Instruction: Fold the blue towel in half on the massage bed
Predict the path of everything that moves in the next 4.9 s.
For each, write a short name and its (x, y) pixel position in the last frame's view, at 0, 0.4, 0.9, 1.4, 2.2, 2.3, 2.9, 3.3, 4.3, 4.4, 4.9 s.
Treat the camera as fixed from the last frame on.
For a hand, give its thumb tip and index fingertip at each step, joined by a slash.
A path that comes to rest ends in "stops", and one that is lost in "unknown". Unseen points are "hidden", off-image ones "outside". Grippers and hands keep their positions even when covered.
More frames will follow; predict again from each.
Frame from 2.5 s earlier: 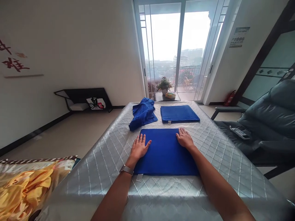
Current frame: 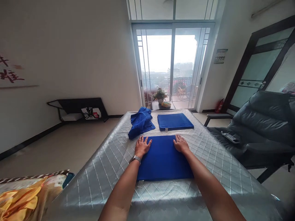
left hand: (151, 140)/(147, 137) (151, 140)/(147, 137) (149, 139)/(147, 135) (174, 148)/(169, 142) (152, 152)/(144, 146) (154, 150)/(145, 144) (169, 158)/(163, 150) (152, 164)/(145, 154) (179, 169)/(175, 158) (169, 170)/(163, 158) (152, 173)/(141, 160)
right hand: (174, 140)/(176, 135) (174, 141)/(176, 136) (174, 144)/(176, 138) (174, 144)/(176, 138) (178, 153)/(180, 146) (178, 153)/(180, 145) (179, 154)/(179, 146) (180, 154)/(180, 146) (179, 167)/(180, 157) stops

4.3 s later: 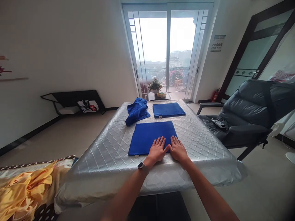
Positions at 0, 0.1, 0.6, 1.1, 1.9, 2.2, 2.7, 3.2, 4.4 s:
left hand: (169, 146)/(166, 138) (161, 147)/(157, 139) (146, 150)/(138, 141) unknown
right hand: (169, 145)/(171, 138) (169, 145)/(171, 137) (169, 145)/(171, 137) (169, 145)/(171, 138) (168, 136)/(170, 130) (167, 136)/(170, 130) (168, 137)/(170, 131) (168, 136)/(170, 131) (167, 130)/(169, 125)

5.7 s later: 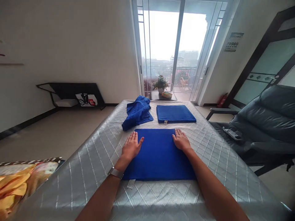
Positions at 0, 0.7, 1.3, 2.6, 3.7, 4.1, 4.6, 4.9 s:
left hand: (144, 138)/(137, 132) (160, 135)/(157, 130) (148, 134)/(142, 128) (162, 141)/(157, 135) (181, 160)/(175, 148) (146, 166)/(141, 153) (155, 168)/(149, 153) (183, 177)/(179, 161)
right hand: (173, 135)/(176, 129) (173, 134)/(176, 129) (174, 134)/(176, 129) (173, 142)/(176, 135) (178, 158)/(179, 147) (178, 158)/(180, 148) (178, 168)/(181, 156) (178, 169)/(179, 156)

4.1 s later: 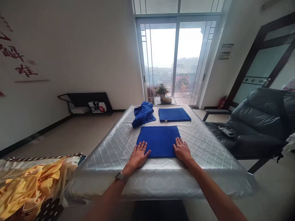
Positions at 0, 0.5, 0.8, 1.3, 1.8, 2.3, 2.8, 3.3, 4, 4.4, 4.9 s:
left hand: (151, 150)/(147, 143) (157, 151)/(153, 142) (177, 156)/(175, 147) (146, 159)/(149, 150) (149, 159)/(149, 151) (144, 156)/(146, 158) (153, 152)/(153, 152) (156, 148)/(153, 141) unknown
right hand: (174, 145)/(176, 139) (174, 152)/(176, 144) (174, 152)/(176, 145) (174, 152)/(176, 145) (174, 152)/(177, 145) (174, 144)/(176, 138) (174, 143)/(176, 137) (173, 143)/(175, 137) (174, 143)/(176, 137) (174, 142)/(176, 137) (172, 139)/(174, 134)

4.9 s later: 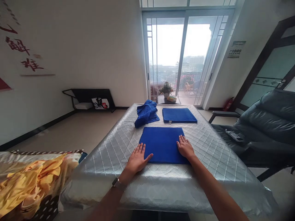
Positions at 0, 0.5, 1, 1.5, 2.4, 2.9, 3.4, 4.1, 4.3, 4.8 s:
left hand: (152, 154)/(144, 144) (181, 143)/(176, 137) (151, 141)/(144, 135) unknown
right hand: (177, 142)/(179, 136) (177, 142)/(179, 137) (178, 142)/(179, 136) (178, 142)/(179, 137) (176, 133)/(177, 129) (176, 133)/(178, 129) (176, 132)/(178, 128) (176, 131)/(178, 128) (177, 134)/(177, 129) (176, 132)/(178, 128)

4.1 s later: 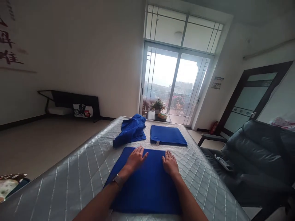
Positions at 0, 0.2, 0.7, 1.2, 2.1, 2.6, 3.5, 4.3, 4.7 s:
left hand: (148, 153)/(144, 147) (172, 158)/(170, 153) (144, 154)/(142, 148) (137, 153)/(133, 147) (135, 152)/(130, 146) (168, 163)/(164, 156) (135, 159)/(127, 153) (168, 158)/(164, 153) (142, 154)/(139, 149)

